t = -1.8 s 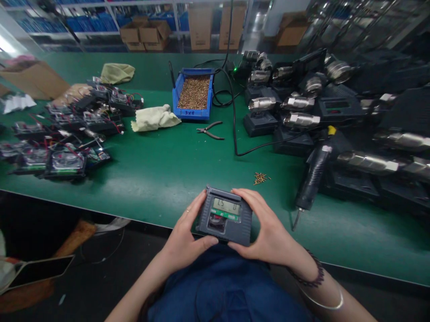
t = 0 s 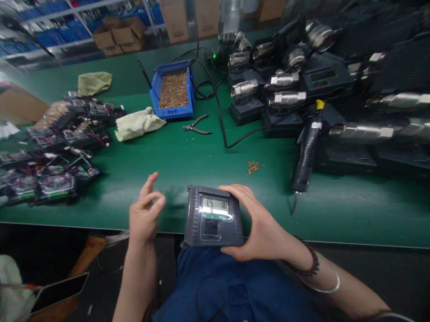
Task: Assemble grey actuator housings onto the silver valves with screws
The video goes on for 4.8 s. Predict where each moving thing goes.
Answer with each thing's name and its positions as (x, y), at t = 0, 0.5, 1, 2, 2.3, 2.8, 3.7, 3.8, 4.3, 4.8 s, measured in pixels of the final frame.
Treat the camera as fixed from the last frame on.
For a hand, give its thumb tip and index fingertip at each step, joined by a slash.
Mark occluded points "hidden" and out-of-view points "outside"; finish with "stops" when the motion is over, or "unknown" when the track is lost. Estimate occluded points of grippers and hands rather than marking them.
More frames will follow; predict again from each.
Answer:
grey actuator housing with LCD and silver valve: (214, 217) (213, 223) (213, 223) (214, 219) (214, 219) (214, 219) (226, 199) (226, 198) (217, 205) (217, 205)
left hand: (164, 194)/(164, 202) (165, 202)/(165, 203) (182, 246)/(192, 211) (189, 243)/(188, 208) (188, 243)/(194, 210) (193, 244)/(193, 212) (215, 210)/(204, 183) (206, 206)/(205, 183) (194, 204)/(194, 184) (183, 208)/(189, 186)
right hand: (223, 244)/(218, 192) (222, 245)/(214, 196) (223, 244)/(214, 197) (222, 240)/(216, 195) (223, 239)/(217, 194) (222, 240)/(217, 193) (238, 223)/(226, 179) (231, 224)/(225, 179) (226, 222)/(220, 182) (228, 222)/(217, 182)

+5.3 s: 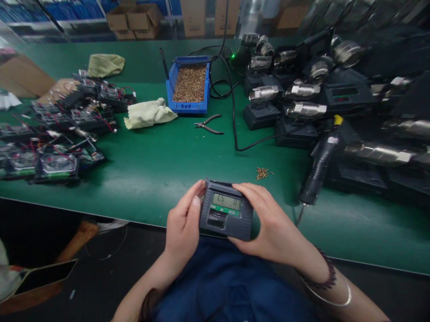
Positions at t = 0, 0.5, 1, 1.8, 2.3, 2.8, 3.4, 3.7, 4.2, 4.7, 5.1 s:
grey actuator housing with LCD and silver valve: (226, 211) (230, 218) (230, 220) (233, 218) (233, 218) (234, 220) (235, 222) (234, 222) (234, 226) (234, 230) (235, 230)
left hand: (197, 197)/(200, 182) (202, 219)/(203, 197) (209, 246)/(213, 200) (211, 242)/(216, 203) (210, 237)/(212, 199) (211, 241)/(210, 202) (215, 244)/(211, 200) (214, 243)/(211, 201) (219, 255)/(228, 224) (162, 199)/(155, 198) (197, 240)/(207, 213)
right hand: (233, 228)/(230, 188) (234, 239)/(238, 192) (234, 241)/(238, 193) (235, 239)/(239, 192) (236, 240)/(239, 193) (237, 243)/(240, 194) (238, 244)/(240, 194) (238, 245)/(239, 196) (238, 248)/(238, 200) (240, 256)/(238, 201) (240, 252)/(238, 201)

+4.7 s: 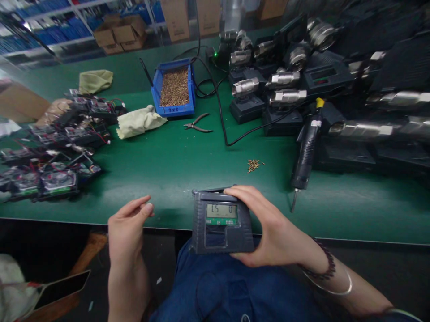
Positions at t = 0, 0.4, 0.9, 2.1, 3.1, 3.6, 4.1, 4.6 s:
grey actuator housing with LCD and silver valve: (222, 222) (221, 221) (220, 225) (218, 218) (218, 209) (218, 205) (214, 204) (218, 205)
left hand: (155, 201)/(149, 201) (184, 234)/(195, 209) (196, 235)/(202, 215) (199, 244)/(207, 216) (221, 232)/(196, 187) (219, 227)/(196, 184) (209, 239)/(223, 236) (222, 232)/(190, 188)
right hand: (232, 246)/(223, 194) (231, 242)/(223, 194) (231, 247)/(220, 198) (228, 240)/(220, 192) (234, 224)/(211, 186) (233, 218)/(212, 184) stops

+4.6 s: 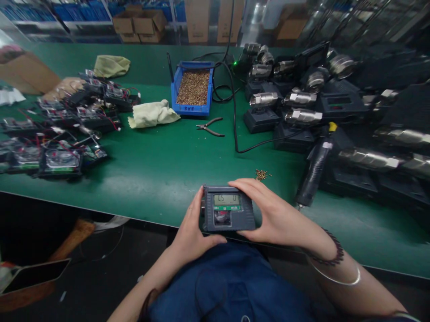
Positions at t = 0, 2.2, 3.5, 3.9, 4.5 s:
grey actuator housing with LCD and silver valve: (228, 208) (211, 191) (219, 150) (223, 145) (223, 145)
grey actuator housing with LCD and wiring: (62, 161) (62, 161) hidden (191, 202) (214, 186)
left hand: (225, 236)/(199, 187) (210, 208)/(213, 201) unknown
right hand: (238, 225)/(227, 187) (217, 210)/(207, 198) (223, 178)/(218, 164) (224, 171)/(210, 177) (233, 157)/(222, 156)

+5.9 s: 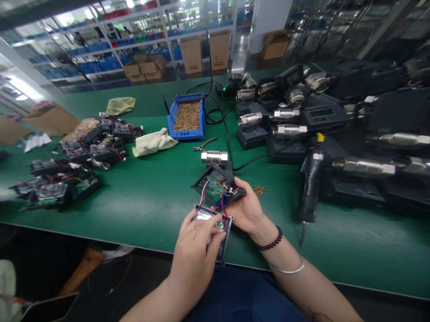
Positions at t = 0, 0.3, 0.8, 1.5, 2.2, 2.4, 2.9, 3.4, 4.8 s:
grey actuator housing with LCD and wiring: (216, 207) (215, 208) (218, 210) (209, 225) (213, 226) (214, 228) (206, 235) (202, 240) (203, 246)
left hand: (220, 229)/(226, 222) (222, 236)/(227, 237) (219, 231)/(201, 202) (218, 233)/(193, 211) (216, 237)/(214, 229) (213, 239)/(221, 236) (212, 237)/(176, 219) (217, 244)/(169, 226) (196, 243)/(193, 209)
right hand: (230, 178)/(217, 180) (230, 179)/(216, 180) (234, 181)/(220, 182) (219, 232)/(212, 204) (229, 238)/(224, 205) (225, 241)/(220, 209) (211, 255)/(208, 221) (213, 256)/(201, 223) (213, 249)/(214, 219)

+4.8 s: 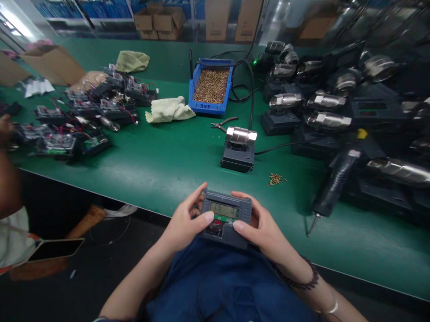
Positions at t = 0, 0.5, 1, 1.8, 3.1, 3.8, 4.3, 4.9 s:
grey actuator housing with LCD and wiring: (224, 217) (223, 219) (226, 209) stops
left hand: (211, 215)/(208, 184) (214, 236)/(201, 184) (202, 220)/(192, 201) (220, 227)/(213, 218) (222, 227)/(215, 220) (222, 225)/(216, 225) (224, 225)/(214, 227) (214, 230)/(213, 245)
right hand: (231, 222)/(230, 196) (230, 223)/(232, 192) (228, 230)/(236, 185) (228, 231)/(239, 187) (227, 232)/(239, 187) (227, 232)/(239, 187) (228, 231)/(239, 187) (228, 236)/(240, 189)

